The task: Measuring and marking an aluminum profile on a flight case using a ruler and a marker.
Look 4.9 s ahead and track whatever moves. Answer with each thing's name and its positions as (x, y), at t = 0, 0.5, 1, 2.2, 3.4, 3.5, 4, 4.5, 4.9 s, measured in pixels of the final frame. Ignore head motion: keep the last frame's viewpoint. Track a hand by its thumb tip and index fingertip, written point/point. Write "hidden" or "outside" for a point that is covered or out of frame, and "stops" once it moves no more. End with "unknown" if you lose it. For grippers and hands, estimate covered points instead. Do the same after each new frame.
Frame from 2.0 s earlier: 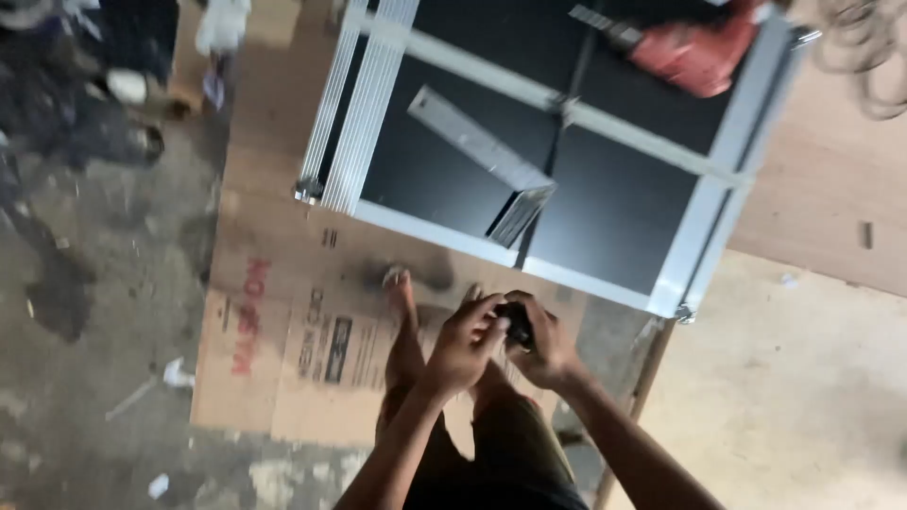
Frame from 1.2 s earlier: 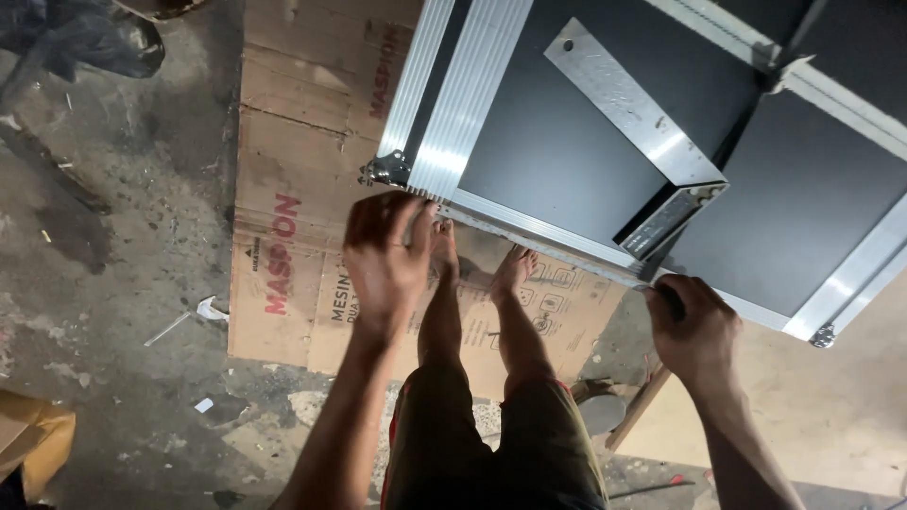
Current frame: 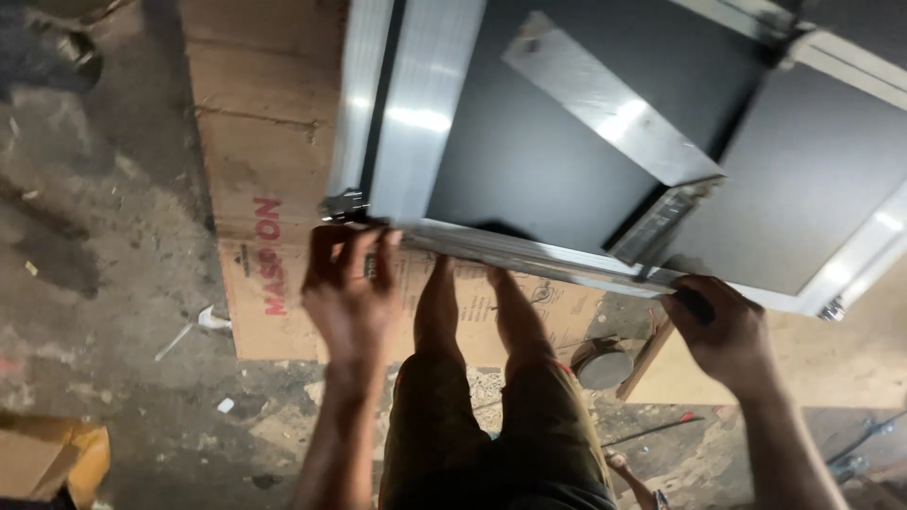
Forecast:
black tape measure: (692, 302) outside (864, 305) (590, 245) (525, 231) (516, 229) (480, 225) (471, 221) (521, 236)
left hand: (391, 229)/(382, 231) (340, 221)/(325, 236) unknown
right hand: (671, 302)/(679, 288) (860, 320)/(873, 315) (844, 301)/(841, 293) (516, 243)/(526, 233) (584, 271)/(589, 273) stops

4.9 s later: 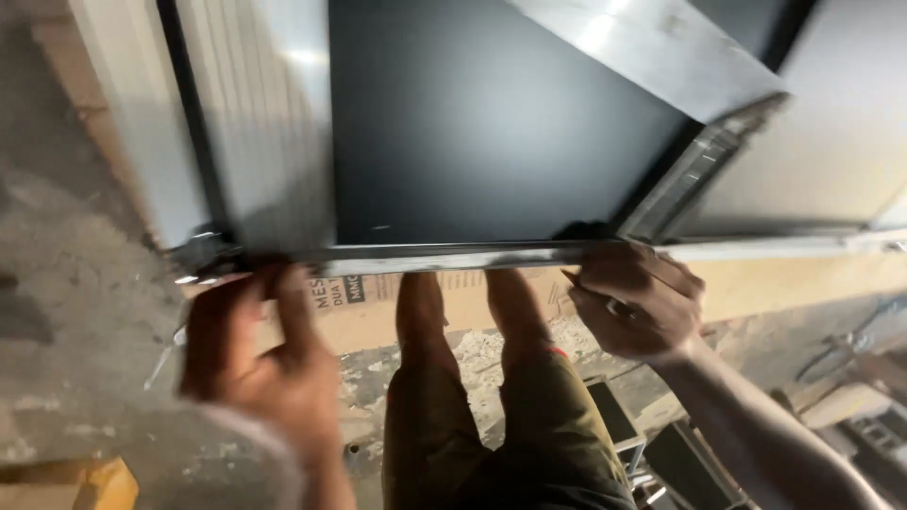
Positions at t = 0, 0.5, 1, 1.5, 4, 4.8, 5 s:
black tape measure: (475, 259) (501, 255) (490, 250) (491, 249) outside (700, 298) (728, 271)
dark marking pencil with red tip: (601, 295) (586, 278) (597, 274) (595, 274) hidden (862, 323) (898, 291)
left hand: (283, 265)/(282, 273) (274, 252)/(265, 256) (283, 248)/(272, 258) (290, 252)/(274, 262) (900, 416)/(849, 393) (727, 293)/(687, 294) (754, 268)/(709, 278)
right hand: (579, 280)/(586, 286) (587, 273)/(586, 283) (583, 254)/(590, 267) (586, 250)/(589, 266) outside (847, 296)/(846, 297) (879, 272)/(886, 264)

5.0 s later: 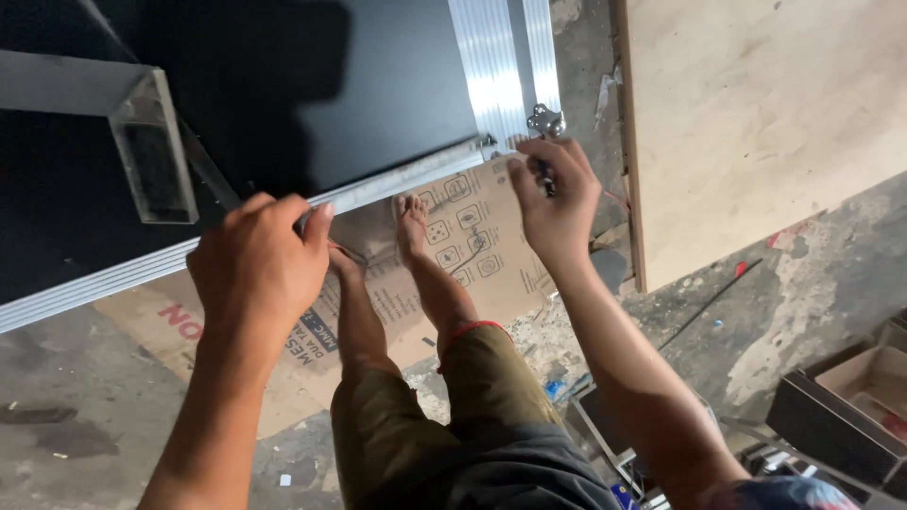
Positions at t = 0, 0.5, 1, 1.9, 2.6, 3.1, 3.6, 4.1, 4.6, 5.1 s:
black tape measure: (302, 224) (304, 223) (315, 224) (249, 235) (257, 234) (259, 237) (270, 238) stops
dark marking pencil with red tip: (543, 173) (532, 171) (538, 162) (545, 160) (355, 201) (345, 199) (357, 199) stops
left hand: (321, 212)/(304, 235) (326, 209)/(313, 221) (337, 208)/(324, 217) (259, 229)/(237, 244) (255, 228)/(240, 244) (257, 227)/(239, 248) (271, 225)/(246, 247) stops
right hand: (509, 163)/(514, 153) (498, 153)/(502, 147) (508, 146)/(505, 150) (510, 145)/(508, 144) (340, 204)/(338, 198) (324, 190)/(323, 200) (347, 186)/(335, 198) stops

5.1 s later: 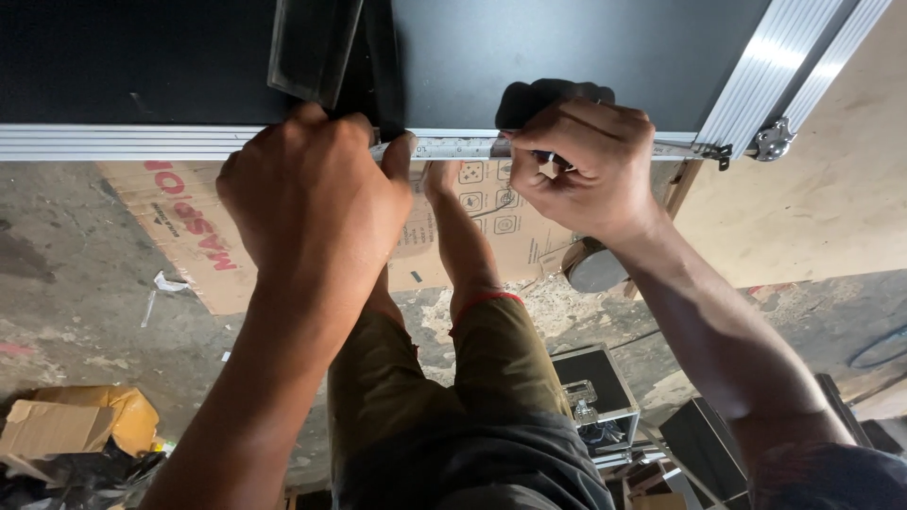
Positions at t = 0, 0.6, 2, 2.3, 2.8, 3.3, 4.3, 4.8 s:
black tape measure: (378, 149) (374, 142) outside stops
steel try square: (312, 45) (312, 45) (224, 62) (211, 62) (205, 69) (213, 70) (209, 79) (162, 118)
dark marking pencil with red tip: (541, 159) (590, 121) hidden (301, 301) (314, 298) (240, 204) (209, 183) (354, 310)
left hand: (405, 143)/(360, 159) (399, 138)/(353, 152) (93, 225)/(74, 187) (114, 224)/(86, 186) (122, 241)/(105, 168) (135, 222)/(113, 171) (141, 223)/(110, 181) (75, 293)/(34, 228)
right hand: (526, 131)/(512, 145) (579, 109)/(576, 114) (132, 266)/(123, 236) (289, 286)/(281, 258) (315, 284)/(302, 249) (243, 210)/(221, 194) (202, 186)/(194, 176) (347, 310)/(350, 305)

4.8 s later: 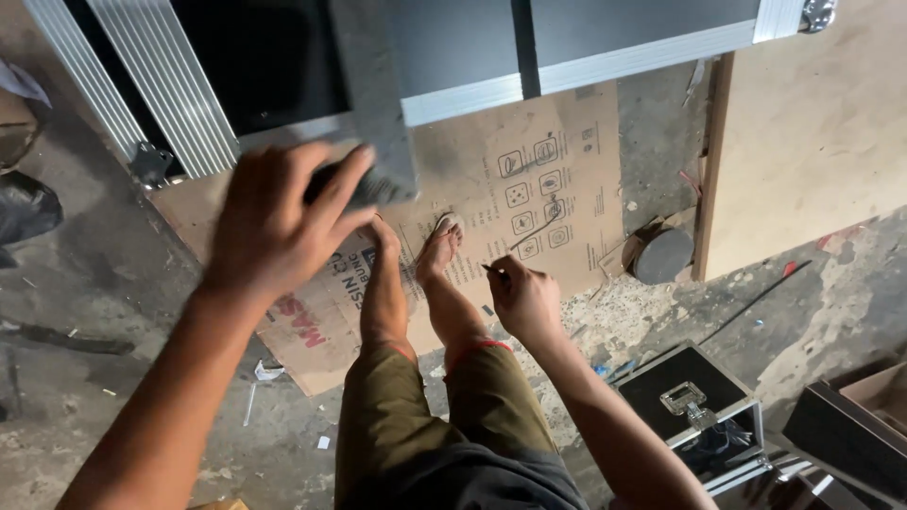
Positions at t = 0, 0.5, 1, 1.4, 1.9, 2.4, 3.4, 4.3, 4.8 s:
steel try square: (378, 106) (388, 150) (381, 126) (386, 123) (381, 132) (385, 130) (331, 155) stops
dark marking pencil with red tip: (499, 273) (501, 283) (456, 246) (437, 146) (426, 137) (426, 134) (506, 142) (470, 144) hidden
long black strap: (524, 48) (524, 48) (524, 48) (524, 48) (524, 48) (524, 48) (524, 48) (460, 9) outside
left hand: (373, 210)/(361, 152) (377, 170)/(366, 154) (369, 139)/(348, 127) (372, 142)/(348, 135) (373, 143)/(349, 138) (378, 143)/(352, 137) (341, 156)/(302, 156) (337, 156)/(311, 165) (345, 165)/(312, 173)
right hand: (494, 274)/(494, 271) (499, 285)/(498, 282) (452, 242)/(455, 248) (442, 161)/(440, 154) (434, 146)/(422, 146) (435, 135)/(423, 144) (512, 124)/(497, 126) (485, 137)/(464, 153) (504, 142)/(483, 139)

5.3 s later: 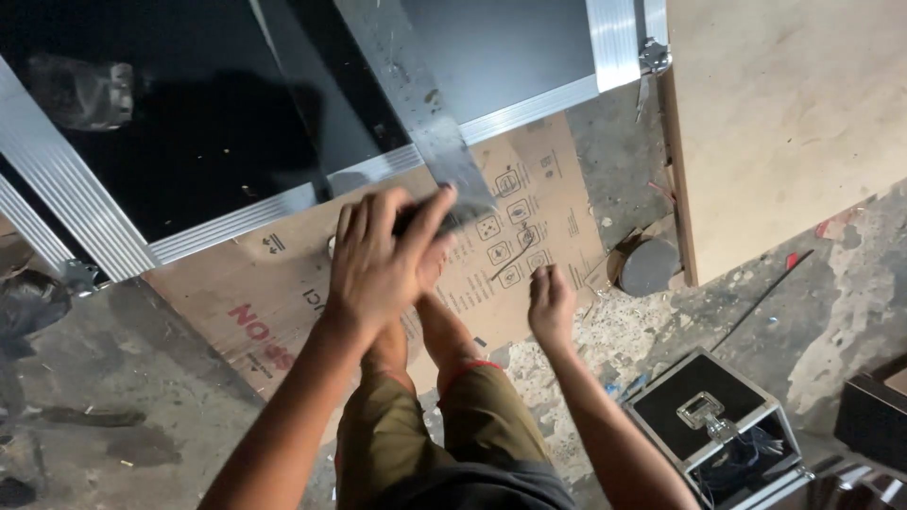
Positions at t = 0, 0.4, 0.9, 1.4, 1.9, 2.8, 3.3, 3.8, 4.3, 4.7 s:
steel try square: (428, 125) (443, 107) (439, 106) (439, 108) (441, 111) (446, 153) (444, 159) (446, 157) (422, 171) (280, 285)
dark marking pencil with red tip: hidden hidden hidden (483, 146) (500, 218) (514, 278) (488, 195) (473, 158) (502, 184) (395, 225)
left hand: (447, 244)/(445, 191) (456, 203)/(441, 158) (453, 194)/(435, 152) (448, 196)/(435, 156) (451, 197)/(435, 155) (428, 171)/(432, 153) (427, 168)/(427, 157) (430, 169)/(427, 156) (414, 184)/(404, 173) (280, 280)/(258, 286)
right hand: (541, 271)/(532, 286) (544, 272)/(532, 285) (549, 210)/(540, 211) (474, 151)/(474, 135) (491, 228)/(489, 226) (515, 285)/(509, 279) (491, 209)/(486, 192) (480, 171)/(464, 163) (508, 202)/(498, 182) (392, 217)/(389, 213)

